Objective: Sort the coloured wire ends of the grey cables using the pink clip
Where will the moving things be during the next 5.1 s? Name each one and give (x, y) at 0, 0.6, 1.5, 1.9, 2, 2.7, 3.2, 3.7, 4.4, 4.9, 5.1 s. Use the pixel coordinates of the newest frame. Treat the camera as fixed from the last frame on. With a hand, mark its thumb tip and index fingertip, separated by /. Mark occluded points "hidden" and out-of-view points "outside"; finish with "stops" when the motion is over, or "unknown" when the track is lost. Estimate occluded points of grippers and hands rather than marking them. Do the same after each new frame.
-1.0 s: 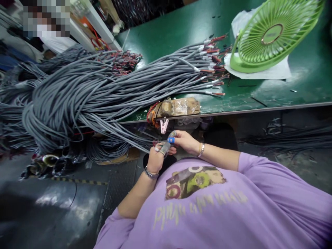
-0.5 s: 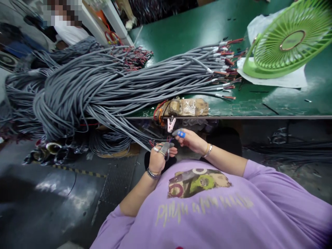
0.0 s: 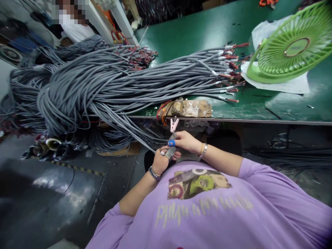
bunch of grey cables with coloured wire ends: (144, 140) (142, 138) (142, 131) stops
left hand: (175, 147)/(177, 152) (169, 143)/(174, 149) (172, 137)/(176, 145) (174, 137)/(177, 145) (174, 137)/(177, 145) (173, 137)/(177, 144) (172, 138)/(177, 145) (174, 141)/(178, 148) (173, 138)/(175, 148) stops
right hand: (168, 144)/(172, 143) (171, 141)/(174, 141) (175, 116)/(170, 126) (175, 115)/(169, 125) (176, 114)/(169, 126) (177, 117)/(171, 128) (175, 114)/(170, 124) (180, 114)/(170, 126) (177, 119)/(173, 129) (175, 116)/(170, 125) (175, 116)/(171, 126)

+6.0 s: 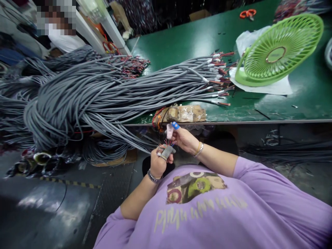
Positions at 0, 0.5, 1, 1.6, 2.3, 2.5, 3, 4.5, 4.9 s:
right hand: (172, 122)/(169, 132) (170, 125)/(168, 132) (170, 120)/(167, 132) (172, 119)/(168, 132) (171, 122)/(167, 130) (170, 122)/(167, 130) (173, 136)/(170, 142) (173, 123)/(174, 132) (172, 118)/(167, 131)

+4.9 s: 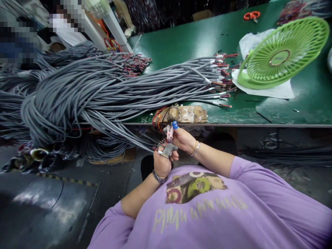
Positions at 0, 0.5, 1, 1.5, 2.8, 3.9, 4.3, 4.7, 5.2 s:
bunch of grey cables with coloured wire ends: (142, 142) (139, 143) (139, 142) (139, 141) (136, 152) (146, 152) (147, 151) (142, 151) (144, 152)
left hand: (171, 145)/(175, 151) (167, 148)/(173, 154) (167, 145)/(170, 150) (168, 146)/(171, 149) (166, 151)/(168, 144) (179, 158)/(179, 161) (179, 157)/(178, 157) (173, 150)/(174, 153) (178, 156)/(178, 160)
right hand: (173, 118)/(167, 131) (172, 121)/(165, 132) (171, 124)/(168, 132) (171, 123)/(167, 131) (181, 153)/(179, 147) (176, 155)/(180, 154) (177, 154)/(179, 149) (178, 160)/(182, 159) (170, 155)/(175, 151)

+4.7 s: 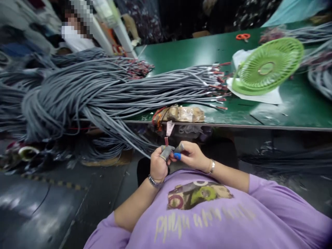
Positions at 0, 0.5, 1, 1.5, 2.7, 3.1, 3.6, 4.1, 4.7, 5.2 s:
bunch of grey cables with coloured wire ends: (140, 146) (141, 148) (142, 147) (140, 147) (140, 147) (142, 147) (140, 144) (136, 140) stops
left hand: (170, 147)/(171, 151) (176, 154)/(175, 158) (173, 152)/(174, 160) (170, 151)/(172, 157) (169, 151)/(172, 157) (171, 152)/(173, 159) (167, 149)/(170, 156) (163, 146)/(165, 150) (169, 142)/(170, 148) (169, 143)/(171, 149)
right hand: (175, 156)/(179, 157) (167, 151)/(172, 148) (171, 149)/(173, 149) (171, 148)/(173, 148) (170, 144)/(171, 145) (169, 149)/(172, 148) (169, 148)/(173, 149) (173, 147)/(177, 148) (172, 120)/(166, 133) (171, 118)/(165, 128)

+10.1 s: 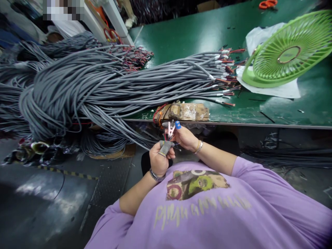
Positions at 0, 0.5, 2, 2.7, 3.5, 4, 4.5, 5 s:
left hand: (168, 142)/(171, 146) (169, 143)/(171, 147) (169, 145)/(171, 148) (169, 148)/(171, 154) (167, 146)/(172, 150) (169, 142)/(173, 146) stops
right hand: (174, 120)/(168, 131) (173, 117)/(167, 127) (173, 119)/(167, 128) (171, 144)/(172, 143) (173, 137)/(175, 141) (172, 118)/(168, 130) (175, 116)/(168, 129) (174, 124)/(172, 130)

